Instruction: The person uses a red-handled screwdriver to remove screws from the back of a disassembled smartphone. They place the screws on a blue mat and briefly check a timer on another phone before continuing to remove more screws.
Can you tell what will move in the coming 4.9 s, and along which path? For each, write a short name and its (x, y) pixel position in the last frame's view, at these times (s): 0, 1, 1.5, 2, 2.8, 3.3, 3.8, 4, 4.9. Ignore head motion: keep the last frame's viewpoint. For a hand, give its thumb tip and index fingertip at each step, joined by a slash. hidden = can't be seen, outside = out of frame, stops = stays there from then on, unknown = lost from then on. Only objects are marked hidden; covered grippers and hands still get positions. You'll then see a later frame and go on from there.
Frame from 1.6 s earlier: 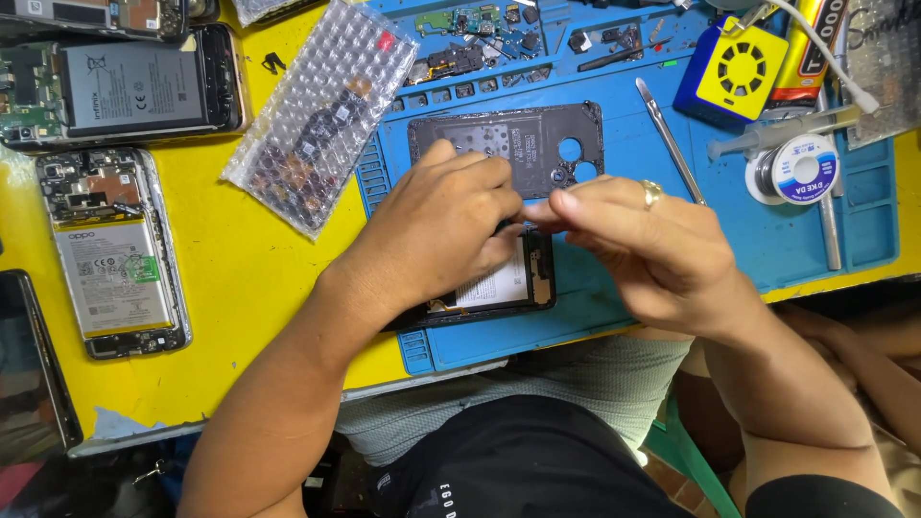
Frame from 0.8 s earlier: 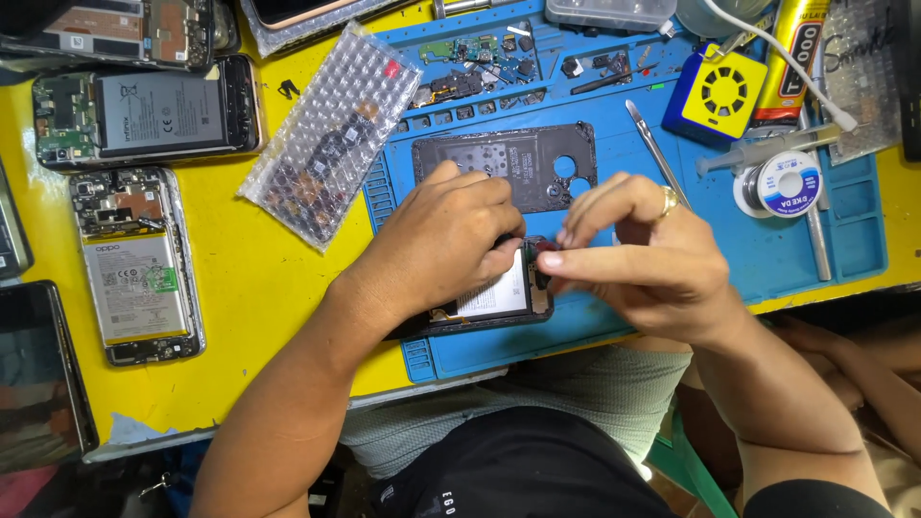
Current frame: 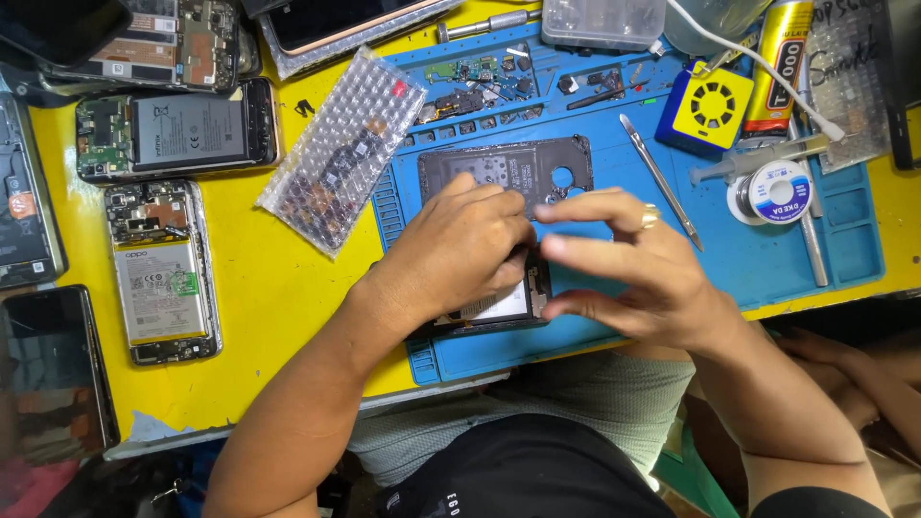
red-handled screwdriver: (541, 250) (646, 258) (611, 326) (591, 326) (577, 333) (578, 331) (580, 330) (582, 330) (650, 277)
opened black smartphone with white battery: (475, 302) (464, 296) stops
left hand: (524, 261)/(515, 248) (522, 232)/(529, 235) (454, 181)/(443, 184) (454, 171)/(446, 184) (540, 302)/(527, 291) (541, 302)/(524, 290) (545, 307)/(531, 325) (555, 305)/(538, 327) (545, 308)/(531, 311)
right hand: (560, 285)/(554, 250) (630, 275)/(684, 227) (616, 333)/(639, 307) (590, 339)/(610, 322) (580, 368)/(575, 344) (581, 384)/(578, 345) (592, 384)/(595, 347) (640, 364)/(618, 358) (641, 285)/(671, 260)

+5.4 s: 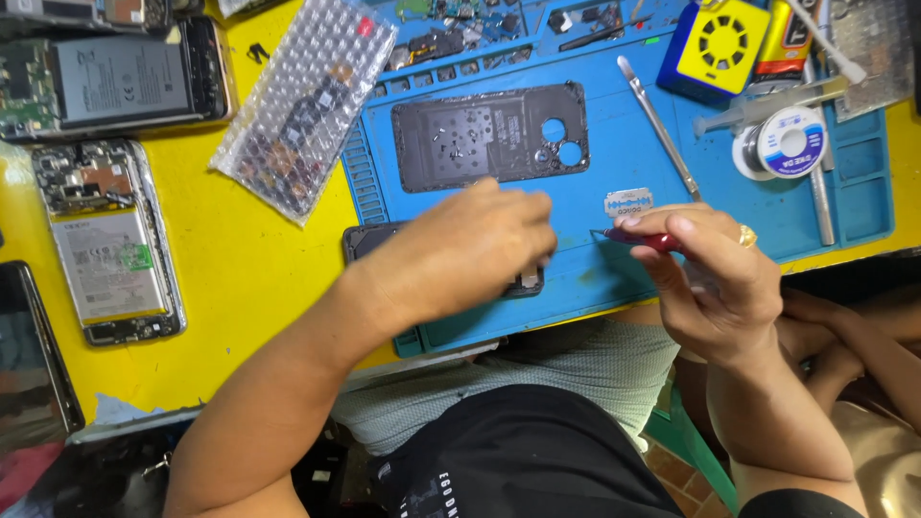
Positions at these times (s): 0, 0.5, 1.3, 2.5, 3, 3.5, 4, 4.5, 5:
red-handled screwdriver: (651, 240) (583, 300) (558, 316) (570, 303) (563, 287) (579, 296) (591, 293) (680, 207) (685, 200)
left hand: (531, 255)/(534, 261) (471, 130)/(452, 121) (502, 299)/(518, 227) (518, 248)/(497, 241) (422, 164)/(411, 159) (481, 229)/(474, 217) (533, 274)/(523, 296) (511, 223)/(507, 218) (477, 176)/(472, 162)
right hand: (644, 245)/(678, 223) (595, 308)/(614, 287) (543, 355)/(546, 329) (565, 345)/(559, 323) (603, 314)/(585, 305) (592, 316)/(602, 296) (651, 323)/(634, 309) (682, 214)/(734, 172) (685, 204)/(747, 154)

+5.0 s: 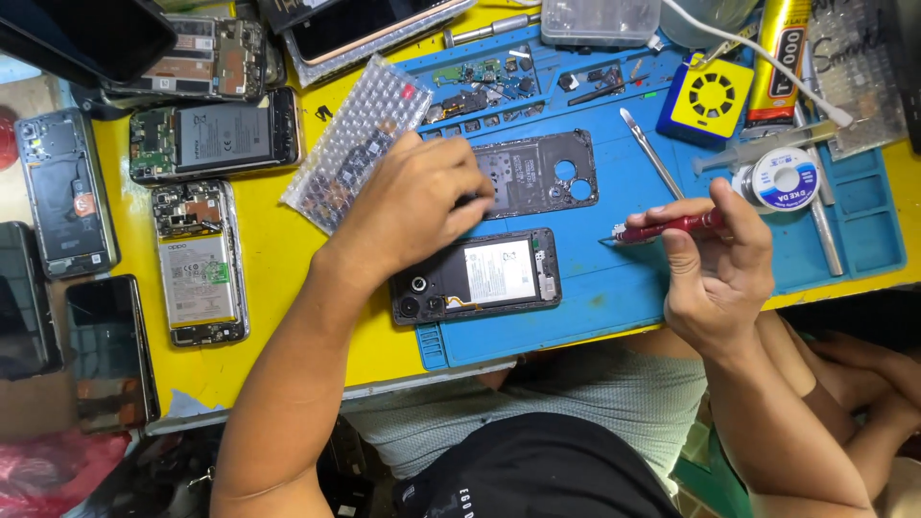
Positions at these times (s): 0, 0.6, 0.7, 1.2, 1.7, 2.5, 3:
red-handled screwdriver: (673, 227) (584, 180) (582, 172) (585, 75) (690, 12) (621, 306) (691, 249)
opened black smartphone with white battery: (475, 278) (475, 278) (475, 278) (483, 281) (474, 257) (492, 290) (493, 295)
left hand: (495, 210)/(491, 198) (501, 193)/(497, 191) (490, 189)/(487, 186) (498, 321)/(489, 245) (454, 258)/(443, 198) (460, 341)/(417, 254) (464, 347)/(418, 265)
right hand: (676, 232)/(721, 187) (568, 202)/(571, 154) (566, 196)/(570, 150) (556, 90)/(544, 67) outside/(628, 4) (600, 325)/(648, 276) (662, 258)/(760, 205)

